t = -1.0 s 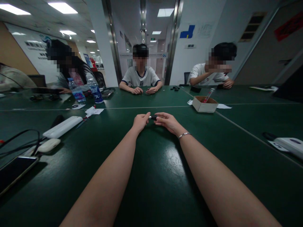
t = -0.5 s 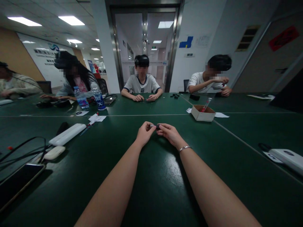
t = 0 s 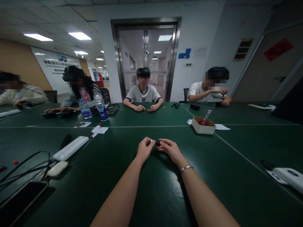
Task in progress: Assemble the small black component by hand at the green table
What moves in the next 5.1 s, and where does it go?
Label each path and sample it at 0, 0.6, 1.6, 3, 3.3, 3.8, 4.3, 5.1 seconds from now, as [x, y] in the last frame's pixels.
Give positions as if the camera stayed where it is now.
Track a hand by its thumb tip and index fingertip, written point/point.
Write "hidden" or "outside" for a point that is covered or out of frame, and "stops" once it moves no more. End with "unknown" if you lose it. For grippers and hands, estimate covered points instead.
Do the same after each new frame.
left hand: [155, 141]/[153, 144] [154, 140]/[151, 145] [149, 135]/[149, 144] [152, 139]/[151, 135] [151, 138]/[153, 137] [152, 139]/[152, 137] [152, 140]/[153, 137] [151, 140]/[154, 139]

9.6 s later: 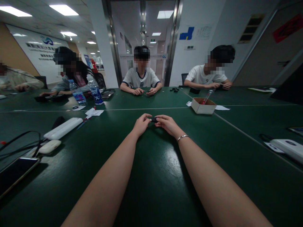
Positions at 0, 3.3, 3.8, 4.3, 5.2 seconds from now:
small black component with metal end: [154, 120] hidden [143, 126] [150, 122] [149, 118]

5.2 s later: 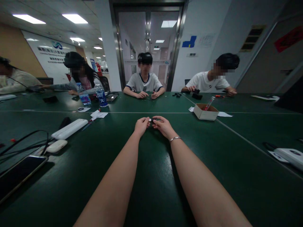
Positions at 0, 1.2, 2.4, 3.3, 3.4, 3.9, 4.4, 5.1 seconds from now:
left hand: [150, 118]/[151, 121] [147, 117]/[149, 120] [147, 117]/[149, 121] [148, 116]/[149, 122] [148, 116]/[149, 122] [147, 116]/[149, 123] [148, 116]/[148, 125] [148, 116]/[146, 126]

